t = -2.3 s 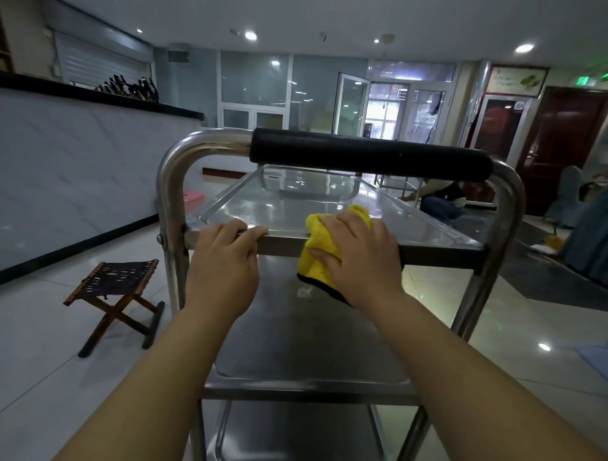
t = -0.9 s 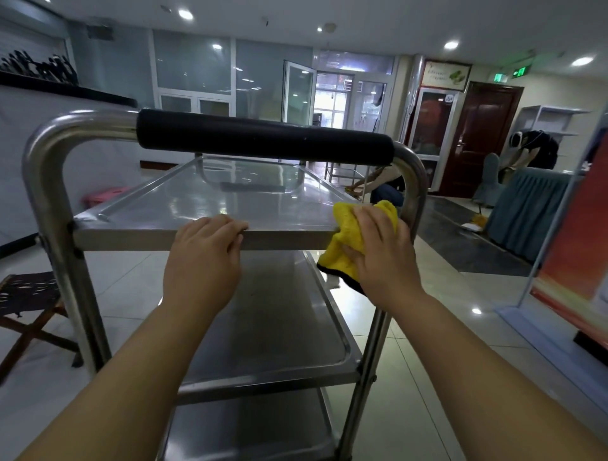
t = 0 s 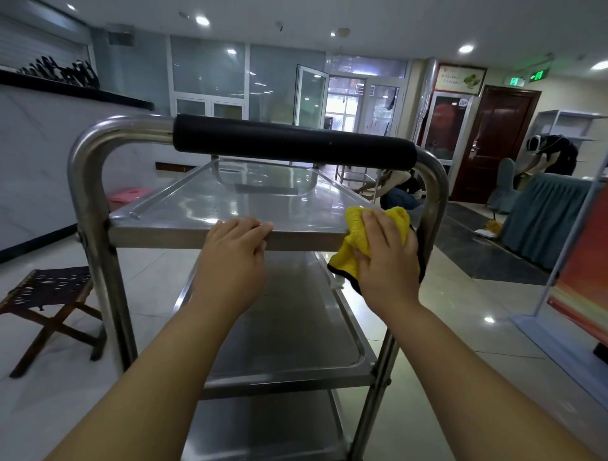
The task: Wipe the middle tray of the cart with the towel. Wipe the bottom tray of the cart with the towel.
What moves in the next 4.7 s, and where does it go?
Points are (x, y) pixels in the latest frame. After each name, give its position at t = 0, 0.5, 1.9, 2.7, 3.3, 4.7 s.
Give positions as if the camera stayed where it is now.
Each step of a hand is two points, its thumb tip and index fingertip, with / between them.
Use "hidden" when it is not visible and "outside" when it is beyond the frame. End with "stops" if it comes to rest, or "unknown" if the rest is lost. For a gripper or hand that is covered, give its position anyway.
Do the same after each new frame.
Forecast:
yellow towel with black trim: (366, 242) (300, 250) (90, 270) outside outside (13, 80)
left hand: (258, 238)/(265, 227) (234, 265)/(240, 242) (33, 234)/(54, 221) outside outside (9, 67)/(11, 82)
right hand: (356, 247)/(367, 210) (293, 260)/(295, 218) (95, 294)/(102, 234) outside outside (30, 73)/(30, 66)

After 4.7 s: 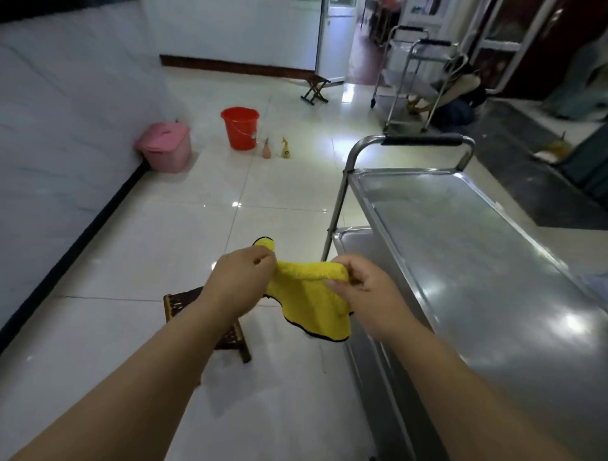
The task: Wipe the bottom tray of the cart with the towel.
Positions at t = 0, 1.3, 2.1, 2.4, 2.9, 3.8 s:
yellow towel with black trim: (309, 297) (326, 196) (346, 182) (349, 173) (351, 212) (334, 229)
left hand: (273, 256)/(275, 271) (322, 181)/(330, 174) (347, 171)/(359, 167) (353, 160)/(364, 158) (348, 186)/(354, 181) (333, 207)/(336, 206)
right hand: (324, 279)/(325, 273) (334, 192)/(339, 189) (342, 185)/(357, 174) (347, 171)/(366, 170) (353, 201)/(371, 205) (342, 219)/(354, 227)

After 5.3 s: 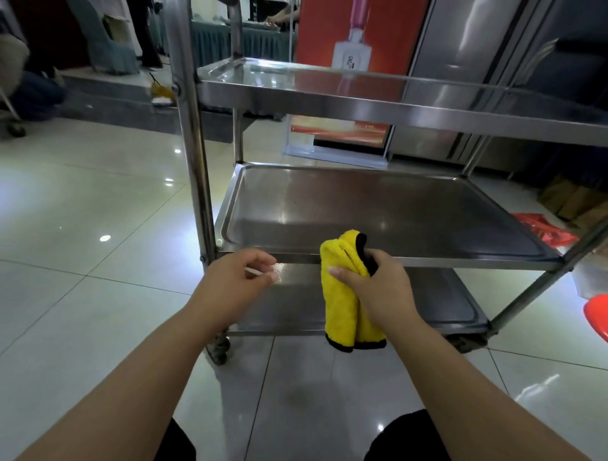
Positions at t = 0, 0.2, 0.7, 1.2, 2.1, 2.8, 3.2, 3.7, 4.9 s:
yellow towel with black trim: (347, 291) (338, 295) (297, 269) (280, 208) (224, 249) (203, 222) (208, 206) (197, 212) (206, 192)
left hand: (277, 271)/(279, 263) (264, 268)/(265, 260) (218, 238)/(200, 226) (216, 210)/(197, 195) (173, 220)/(159, 202) (168, 209)/(159, 197) (169, 204)/(159, 191) (160, 204)/(148, 187) (158, 203)/(143, 195)
right hand: (330, 266)/(350, 249) (321, 270)/(340, 255) (283, 251)/(302, 237) (272, 208)/(282, 194) (215, 266)/(209, 240) (195, 230)/(193, 213) (200, 213)/(201, 204) (193, 219)/(190, 206) (194, 195)/(202, 187)

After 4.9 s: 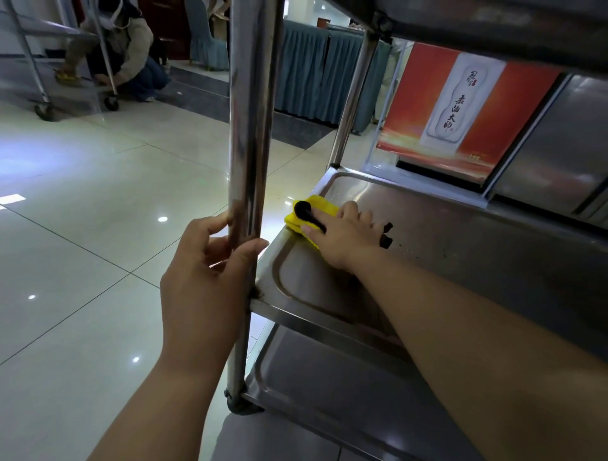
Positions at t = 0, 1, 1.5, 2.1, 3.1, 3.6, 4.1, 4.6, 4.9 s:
yellow towel with black trim: (316, 218) (326, 286) (362, 288) (395, 268) (352, 241) (356, 241) (412, 253) (422, 300) (440, 283)
left hand: (266, 240)/(247, 222) (263, 249)/(240, 220) (289, 312)/(299, 297) (318, 324)/(320, 326) (325, 314)/(322, 319) (329, 312)/(322, 320) (357, 335)/(327, 332) (357, 335)/(344, 337) (362, 346)/(340, 329)
right hand: (301, 220)/(309, 207) (319, 302)/(310, 271) (356, 293)/(347, 267) (389, 277)/(386, 248) (347, 250)/(339, 228) (350, 249)/(344, 227) (405, 263)/(404, 238) (421, 318)/(411, 277) (429, 293)/(426, 264)

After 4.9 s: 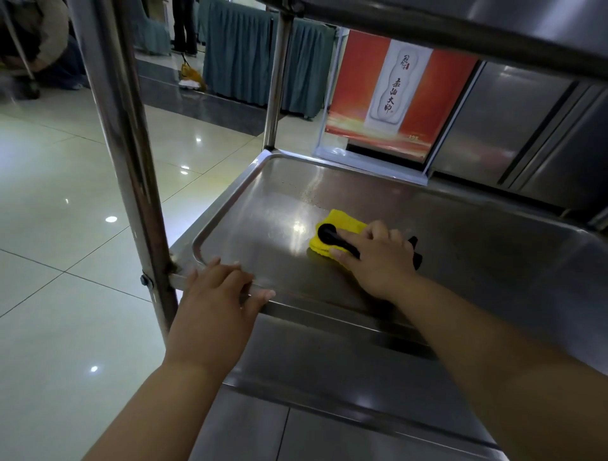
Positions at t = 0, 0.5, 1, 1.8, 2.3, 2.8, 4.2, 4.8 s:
yellow towel with black trim: (342, 237) (348, 290) (357, 293) (323, 295) (303, 286) (330, 222) (338, 275) (362, 272)
left hand: (266, 293)/(251, 283) (264, 290)/(262, 287) (259, 297)/(255, 263) (230, 295)/(226, 260) (228, 301)/(230, 293) (246, 292)/(247, 280) (282, 305)/(258, 272) (284, 304)/(278, 305)
right hand: (332, 245)/(332, 223) (347, 299)/(337, 274) (358, 318)/(343, 276) (320, 325)/(305, 279) (300, 304)/(291, 264) (321, 230)/(324, 215) (332, 294)/(328, 258) (355, 286)/(353, 256)

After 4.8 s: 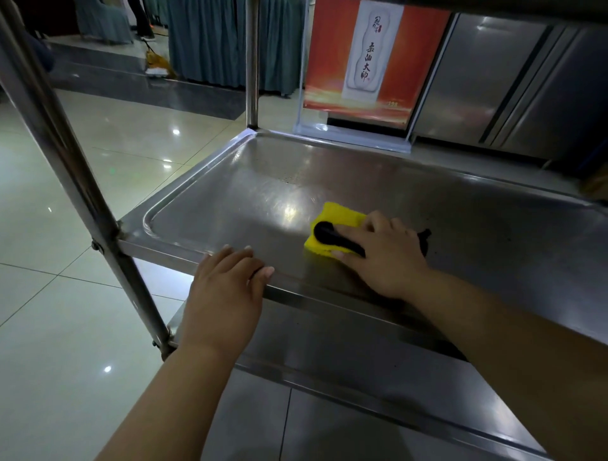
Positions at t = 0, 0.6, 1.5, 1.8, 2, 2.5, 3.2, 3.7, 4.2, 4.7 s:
yellow towel with black trim: (338, 233) (345, 240) (374, 283) (400, 265) (405, 259) (414, 294) (411, 269) (418, 269) (420, 211) (417, 211)
left hand: (266, 268)/(262, 272) (259, 271)/(261, 266) (278, 279)/(264, 258) (320, 293)/(309, 285) (350, 304)/(339, 293) (349, 299)/(338, 287) (331, 275)/(328, 256) (361, 288)/(352, 294) (364, 283)/(356, 289) (366, 285)/(357, 287)
right hand: (332, 246)/(329, 219) (338, 253)/(335, 225) (378, 304)/(362, 265) (397, 277)/(391, 244) (401, 272)/(397, 240) (418, 321)/(406, 283) (410, 288)/(400, 249) (421, 287)/(408, 249) (413, 219)/(415, 201) (415, 221)/(413, 197)

